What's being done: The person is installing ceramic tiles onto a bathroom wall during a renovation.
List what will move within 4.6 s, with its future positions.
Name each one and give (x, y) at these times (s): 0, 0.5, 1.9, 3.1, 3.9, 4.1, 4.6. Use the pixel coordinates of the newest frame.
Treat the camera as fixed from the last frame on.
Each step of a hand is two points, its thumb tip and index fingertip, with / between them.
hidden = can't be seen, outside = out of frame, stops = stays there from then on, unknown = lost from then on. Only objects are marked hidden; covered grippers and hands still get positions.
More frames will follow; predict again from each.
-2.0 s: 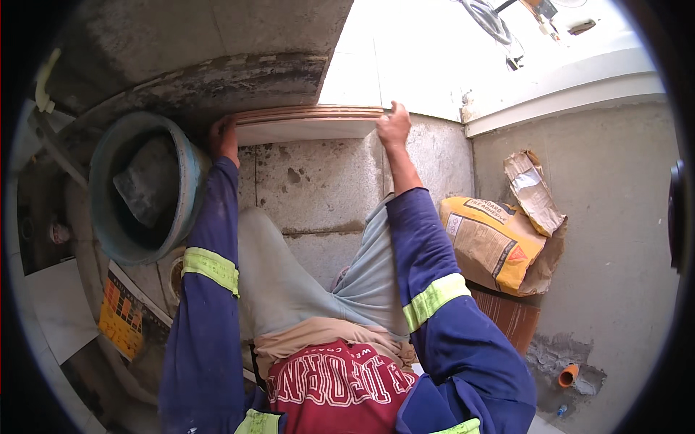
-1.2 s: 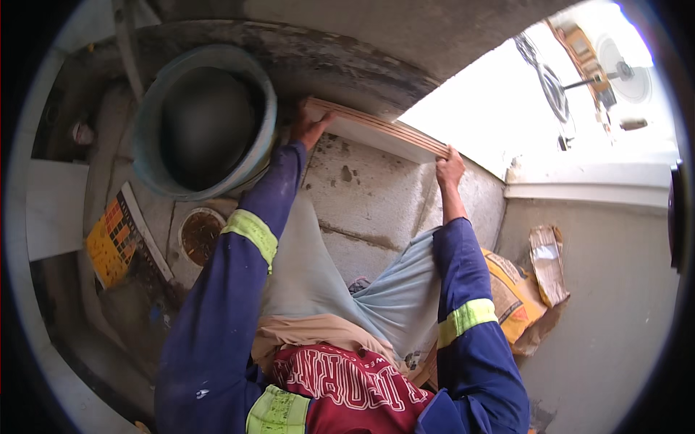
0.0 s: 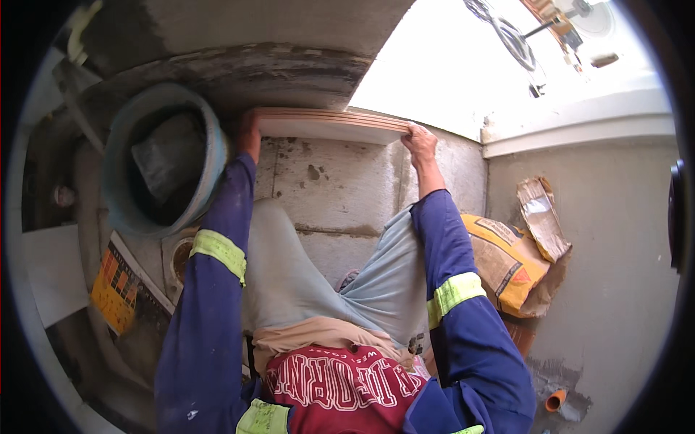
white marble-look ceramic tile: (331, 128) (346, 130) (340, 129) (343, 131) (436, 165) (525, 151) hidden
left hand: (264, 118)/(263, 112) (273, 111)/(275, 107) (270, 113)/(272, 110) (282, 129)/(274, 114) (306, 206)/(306, 190) (337, 230)/(344, 205) unknown
right hand: (417, 129)/(414, 128) (424, 129)/(420, 130) (418, 128)/(416, 128) (412, 143)/(418, 133) (528, 93)/(529, 79) unknown

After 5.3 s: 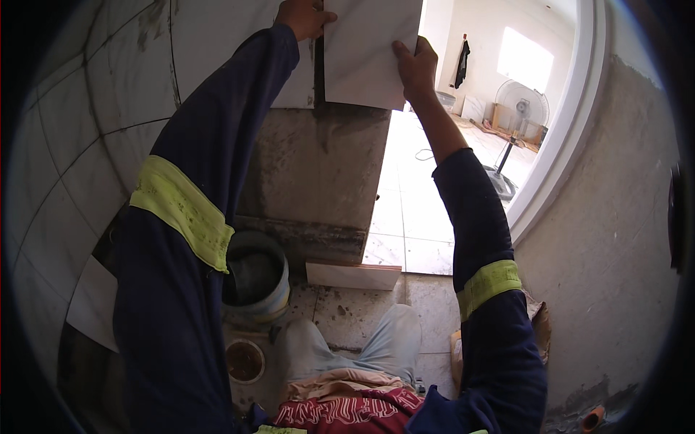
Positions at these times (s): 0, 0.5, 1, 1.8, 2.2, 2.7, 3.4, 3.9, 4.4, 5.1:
white marble-look ceramic tile: (370, 46) (365, 54) (367, 28) (366, 28) (367, 41) (366, 46) (367, 28) (369, 34) (361, 47) (356, 34)
left hand: (333, 15)/(322, 18) (329, 22)/(320, 24) (331, 23)/(320, 21) (332, 19)/(320, 18) (330, 16)/(321, 18) (332, 12)/(323, 15) (328, 30)/(320, 11) (298, 96)/(298, 93) (313, 109)/(314, 108) (309, 106)/(310, 103)
right hand: (398, 42)/(402, 40) (389, 51)/(393, 48) (394, 51)/(406, 47) (397, 52)/(405, 52) (395, 61)/(401, 64) (396, 63)/(403, 65) (395, 64)/(402, 66) (393, 60)/(403, 64) (384, 57)/(398, 58) (382, 51)/(395, 60)

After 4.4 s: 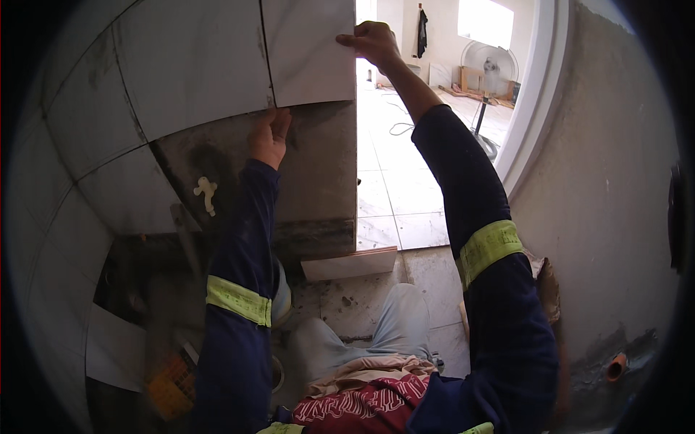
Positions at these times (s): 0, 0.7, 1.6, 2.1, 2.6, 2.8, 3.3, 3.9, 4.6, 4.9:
white marble-look ceramic tile: (311, 38) (302, 26) (312, 18) (309, 20) (298, 22) (292, 21) (307, 44) (314, 19) stops
left hand: (273, 110)/(275, 109) (268, 108)/(269, 105) outside outside outside outside outside outside outside outside
right hand: (336, 43)/(350, 41) (332, 37)/(348, 44) (343, 46)/(360, 47) (342, 45)/(355, 46) (339, 76)/(356, 54) (344, 84)/(353, 64) (351, 69)/(354, 68) (351, 79)/(356, 81) stops

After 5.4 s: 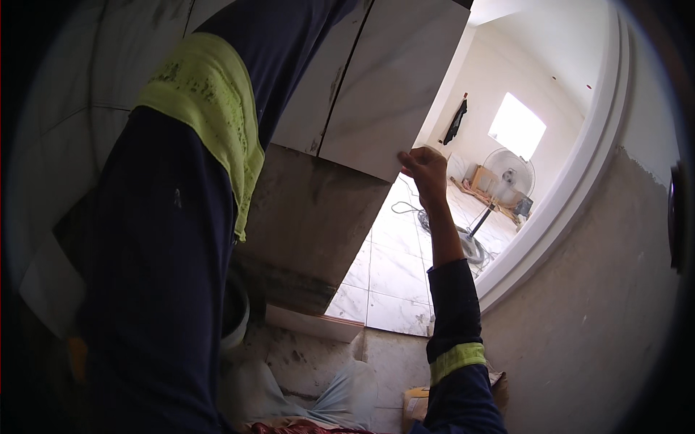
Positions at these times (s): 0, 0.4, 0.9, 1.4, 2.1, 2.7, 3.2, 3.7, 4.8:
left hand: outside outside (350, 53)/(358, 23) (344, 73)/(356, 42) (338, 81)/(353, 45) (324, 151)/(312, 146) (324, 138)/(314, 141) (316, 130)/(324, 122) (318, 102)/(321, 94)
right hand: (402, 153)/(405, 158) (395, 155)/(402, 164) (396, 152)/(404, 164) (397, 149)/(407, 157) (410, 121)/(414, 128) (409, 122)/(414, 128) (409, 119)/(414, 124) (410, 121)/(414, 126) (407, 108)/(416, 115)

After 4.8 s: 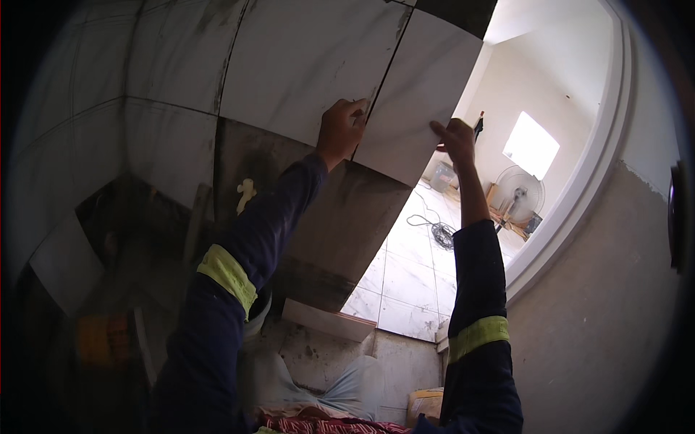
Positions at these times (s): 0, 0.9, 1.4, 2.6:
white marble-look ceramic tile: (418, 98) (462, 89) (535, 244) (402, 291)
left hand: (361, 114)/(364, 107) (302, 263)/(302, 255) (359, 116)/(353, 116) (338, 316)/(334, 303)
right hand: (433, 125)/(440, 131) (490, 93)/(493, 92) (548, 285)/(548, 282) (428, 320)/(431, 318)

